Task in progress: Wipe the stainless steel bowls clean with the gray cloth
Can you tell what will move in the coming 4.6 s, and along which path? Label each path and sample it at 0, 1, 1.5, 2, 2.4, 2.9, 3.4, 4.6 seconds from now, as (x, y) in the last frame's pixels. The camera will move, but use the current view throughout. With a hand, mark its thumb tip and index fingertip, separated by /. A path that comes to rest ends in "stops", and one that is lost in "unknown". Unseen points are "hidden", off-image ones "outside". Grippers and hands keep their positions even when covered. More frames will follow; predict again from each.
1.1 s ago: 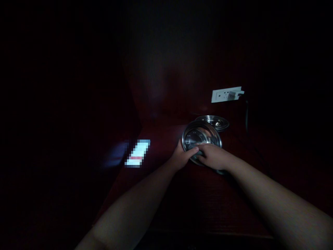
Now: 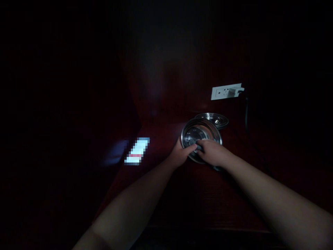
stainless steel bowl: (201, 140) (204, 145) (196, 139) (199, 140) (187, 134) (186, 133) (188, 134) (195, 138)
gray cloth: (199, 148) (195, 138) (197, 144) (195, 150) (201, 138) (192, 148) (198, 138) (193, 151)
left hand: (197, 146)/(190, 134) (197, 144)/(197, 136) (189, 138)/(185, 133) (182, 136)/(181, 133) (174, 134)/(174, 131) (171, 132)/(173, 130) (173, 133)/(174, 130) (180, 134)/(182, 132)
right hand: (197, 151)/(196, 148) (198, 144)/(193, 140) (200, 149)/(197, 148) (198, 154)/(198, 157) (202, 142)/(205, 145) (195, 153)/(195, 153) (200, 141)/(201, 143) (194, 154)/(197, 158)

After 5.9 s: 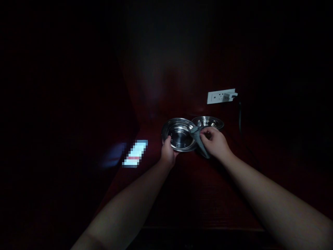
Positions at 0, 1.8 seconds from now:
stainless steel bowl: (180, 135) (186, 143)
left hand: (170, 136)/(170, 133) (173, 140)/(176, 137)

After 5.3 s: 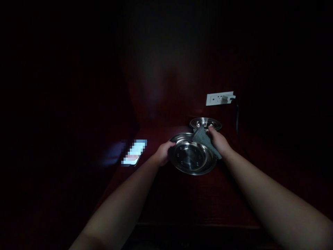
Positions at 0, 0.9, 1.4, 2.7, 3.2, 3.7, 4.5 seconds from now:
stainless steel bowl: (192, 153) (189, 152) (190, 152) (188, 144) (190, 150) (188, 143) (188, 144)
gray cloth: (204, 140) (199, 139) (198, 136) (203, 139) stops
left hand: (175, 144)/(179, 146) (174, 143)/(178, 139) (176, 143)/(179, 138) (177, 141)/(175, 132) (176, 146)/(179, 137) (178, 138)/(176, 131) (180, 141)/(175, 129)
right hand: (209, 126)/(201, 133) (199, 136)/(196, 137) (201, 133)/(208, 131) (202, 131)/(197, 136) (200, 133)/(197, 139) (202, 132)/(198, 137) (202, 132)/(198, 137)

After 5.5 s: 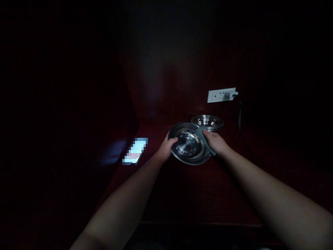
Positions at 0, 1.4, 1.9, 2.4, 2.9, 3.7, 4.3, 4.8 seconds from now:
stainless steel bowl: (189, 144) (192, 151) (193, 154) (192, 150) (190, 140) (189, 142) (193, 151) (194, 153)
left hand: (178, 139)/(177, 129) (180, 142)/(183, 137) (181, 143)/(186, 142) (176, 134)/(185, 136) (183, 141)/(177, 130) (179, 147)/(177, 135) (179, 152)/(181, 144) (182, 146)/(184, 145)
right hand: (203, 130)/(199, 138) (200, 133)/(198, 141) (198, 134)/(198, 143) (199, 134)/(197, 139) (203, 129)/(200, 135) (203, 130)/(200, 137) (200, 134)/(199, 141) (198, 135)/(197, 142)

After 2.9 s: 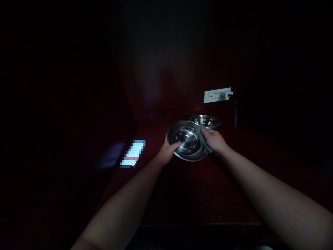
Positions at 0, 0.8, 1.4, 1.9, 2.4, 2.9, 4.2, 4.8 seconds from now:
stainless steel bowl: (188, 141) (187, 142) (191, 151) (192, 154) (189, 142) (187, 139) (186, 141) (189, 145)
left hand: (181, 142)/(175, 131) (177, 148)/(175, 136) (177, 153)/(179, 145) (180, 147)/(182, 145) (172, 135)/(174, 130) (179, 139)/(173, 128) (173, 137)/(173, 134) (175, 139)/(177, 137)
right hand: (200, 129)/(198, 135) (200, 131)/(198, 137) (197, 134)/(197, 141) (196, 136)/(195, 142) (201, 129)/(198, 135) (201, 128)/(197, 134) (200, 132)/(196, 137) (199, 133)/(195, 138)

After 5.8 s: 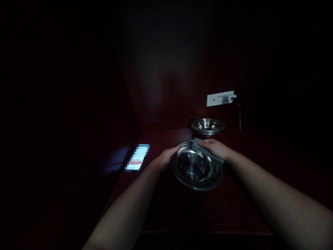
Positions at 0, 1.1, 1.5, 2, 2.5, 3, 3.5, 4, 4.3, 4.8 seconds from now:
stainless steel bowl: (196, 165) (190, 142) (190, 142) (190, 144) (190, 146) (190, 147) (190, 141) (190, 143) (192, 144) (190, 141)
gray cloth: (203, 149) (206, 140) stops
left hand: (180, 146)/(186, 150) (181, 144)/(178, 138) (181, 147)/(180, 142) (180, 149)/(180, 143) (177, 144)/(177, 141) (175, 141)/(180, 141) (182, 145)/(177, 136) (181, 149)/(177, 136) (184, 148)/(178, 136) (182, 146)/(176, 134)
right hand: (197, 142)/(198, 149) (205, 132)/(202, 137) (205, 133)/(202, 138) (204, 134)/(201, 140) (203, 135)/(199, 140) (203, 135)/(200, 140) (205, 132)/(203, 138) stops

